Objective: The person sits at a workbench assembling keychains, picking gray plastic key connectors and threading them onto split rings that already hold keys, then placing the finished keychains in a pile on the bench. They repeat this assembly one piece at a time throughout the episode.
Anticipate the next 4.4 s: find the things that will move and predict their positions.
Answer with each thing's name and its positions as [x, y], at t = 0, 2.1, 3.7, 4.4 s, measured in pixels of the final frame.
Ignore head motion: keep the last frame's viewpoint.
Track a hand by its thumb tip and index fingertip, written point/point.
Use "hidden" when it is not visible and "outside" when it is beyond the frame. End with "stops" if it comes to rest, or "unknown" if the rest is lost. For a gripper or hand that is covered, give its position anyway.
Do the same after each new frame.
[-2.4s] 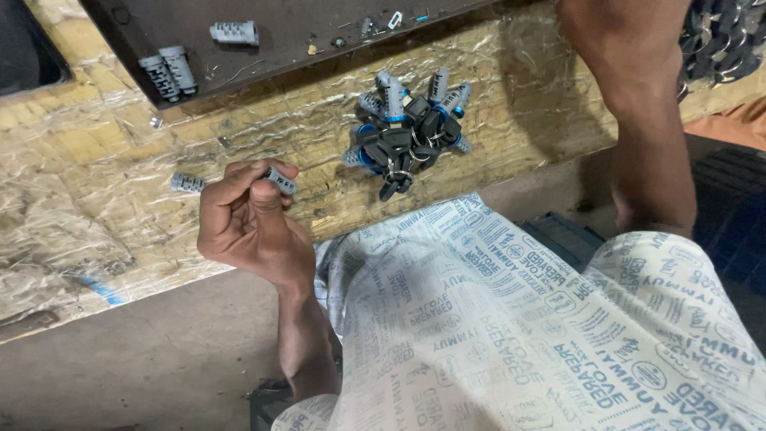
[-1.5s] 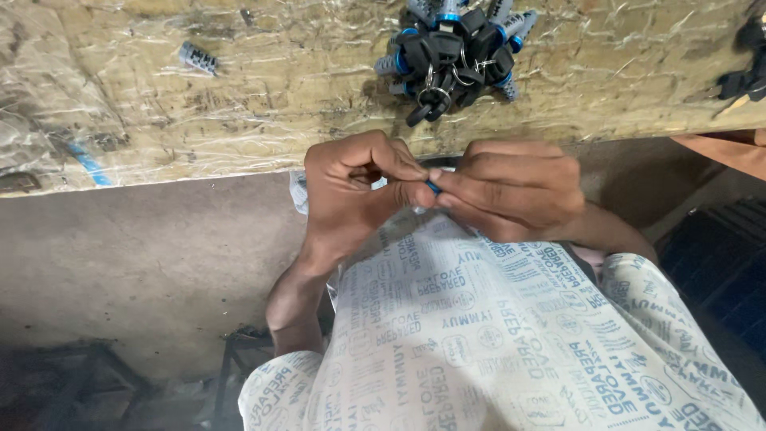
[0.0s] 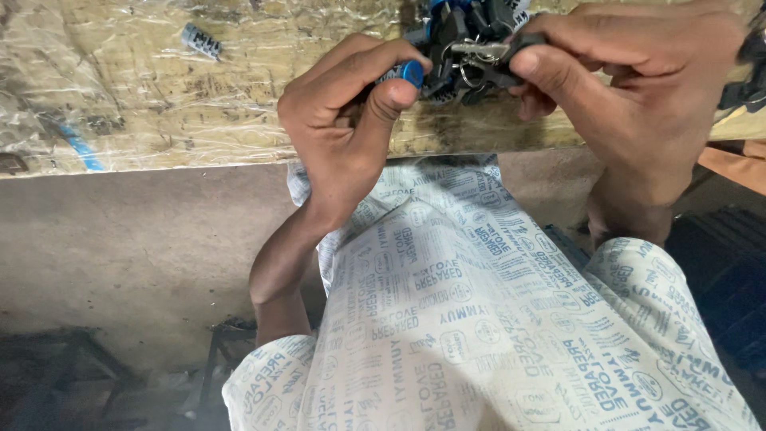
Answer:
bunch of black-headed keys with gray and blue cylinders: [473, 50] [461, 25] stops
gray slotted plastic cylinder: [396, 75] outside hidden hidden
left hand: [415, 88]/[415, 61] [435, 61]/outside [344, 44]/[358, 44] [444, 90]/[444, 93]
right hand: [531, 63]/[530, 54] outside outside [490, 86]/[487, 87]

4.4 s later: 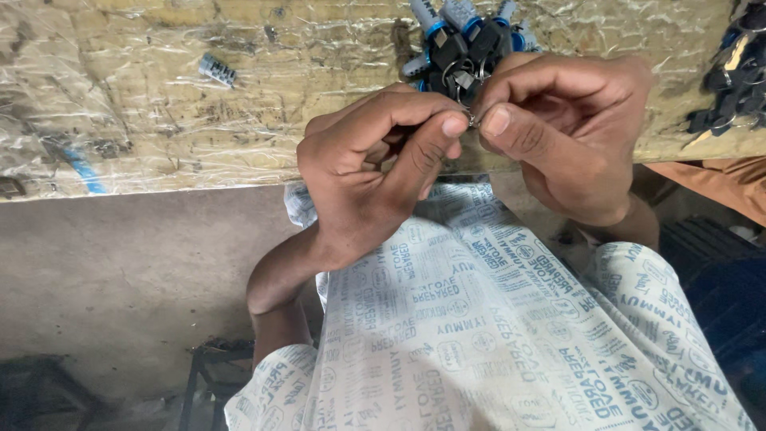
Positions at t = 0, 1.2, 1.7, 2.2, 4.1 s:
left hand: [455, 121]/[454, 123] [410, 113]/[414, 120] [359, 75]/[365, 81] [351, 83]/[363, 87] [333, 92]/[358, 106]
right hand: [497, 117]/[491, 117] [540, 27]/[540, 30] unknown

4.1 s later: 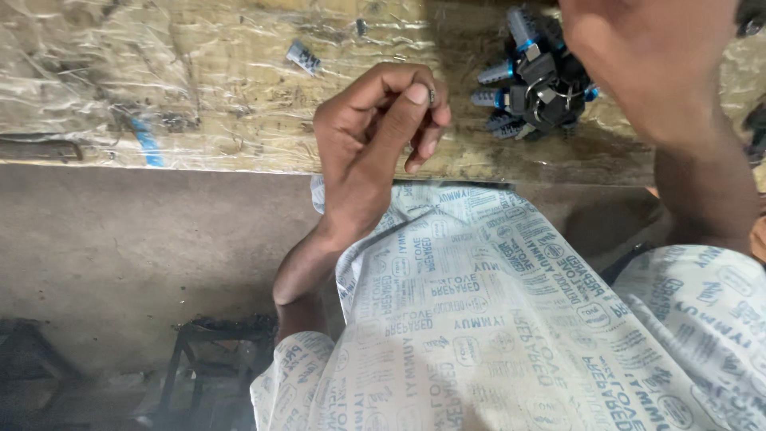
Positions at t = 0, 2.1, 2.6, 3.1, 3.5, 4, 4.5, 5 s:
bunch of black-headed keys with gray and blue cylinders: [539, 81] [539, 81] [539, 81] [539, 81] [539, 81] [539, 81] [528, 89] [530, 120]
gray slotted plastic cylinder: hidden [351, 93] [357, 101] [513, 175] [514, 222] [484, 198] [430, 144] [437, 144]
left hand: [412, 92]/[433, 108] [341, 79]/[337, 89] [341, 99]/[329, 94] [477, 179]/[509, 160] [501, 225]/[491, 212] [488, 186]/[493, 167] [444, 151]/[437, 133] [461, 158]/[454, 127]

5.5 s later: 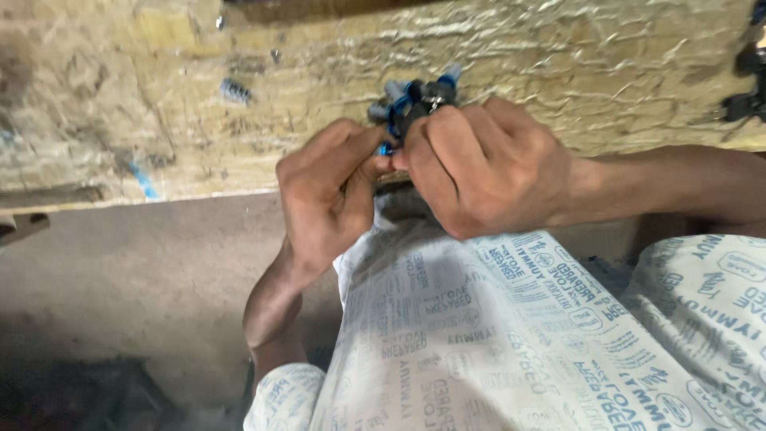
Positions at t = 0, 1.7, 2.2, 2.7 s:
left hand: [375, 152]/[378, 135] [442, 162]/[459, 150] [299, 90]/[305, 91] [318, 97]/[333, 97]
right hand: [407, 137]/[433, 124] [470, 163]/[453, 163] unknown

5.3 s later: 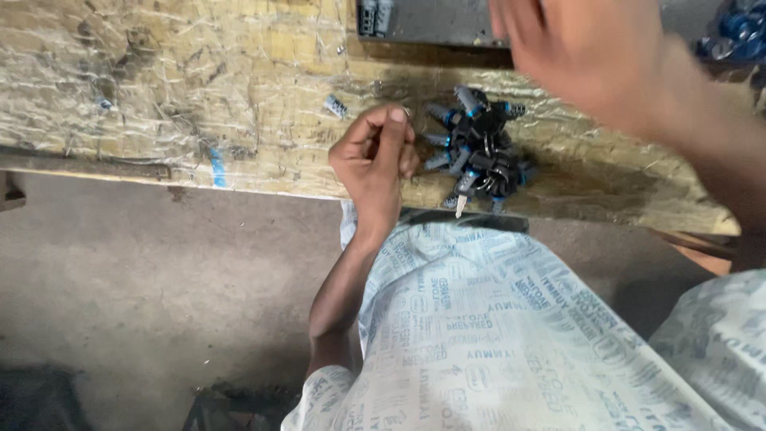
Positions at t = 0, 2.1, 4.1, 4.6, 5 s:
gray slotted plastic cylinder: [369, 17] [369, 17] [388, 183] [383, 186] [422, 216]
left hand: [403, 112]/[413, 114] [420, 147]/[434, 156] [391, 169]/[380, 163] [378, 177]/[373, 167] [413, 208]/[417, 195]

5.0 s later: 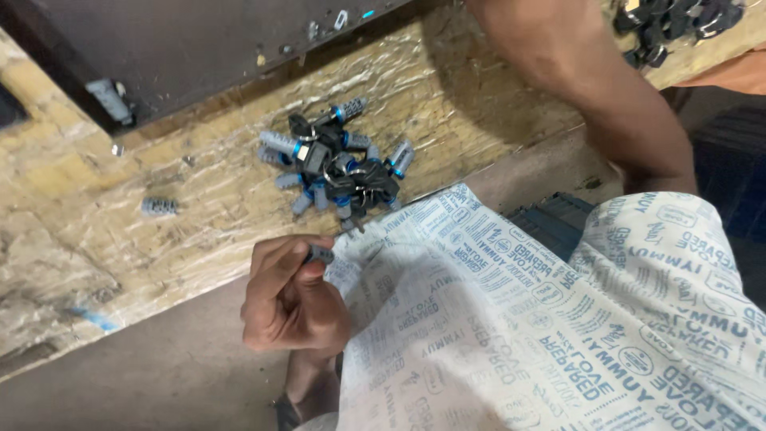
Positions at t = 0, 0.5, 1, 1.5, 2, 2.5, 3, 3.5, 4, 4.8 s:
bunch of black-headed keys with gray and blue cylinders: [337, 165] [337, 165] [337, 165] [337, 165] [340, 176] [328, 167] [330, 135] [340, 120] stops
gray slotted plastic cylinder: [318, 254] [401, 243] [414, 253] [297, 289] [302, 261] [304, 221] [342, 204] [357, 134] [342, 132] [342, 132]
left hand: [307, 249]/[299, 240] [410, 249]/[394, 244] [436, 259]/[434, 239] [305, 290]/[308, 264] [314, 260]/[312, 237] [328, 230]/[313, 196] [339, 199]/[333, 177] [387, 140]/[356, 118] [377, 188]/[361, 167] [240, 179]/[245, 176]
right hand: outside [430, 232]/[428, 221] [431, 250]/[443, 240] [390, 201]/[350, 207] [380, 212]/[381, 189] [379, 204]/[344, 191] [383, 181]/[326, 147] unknown

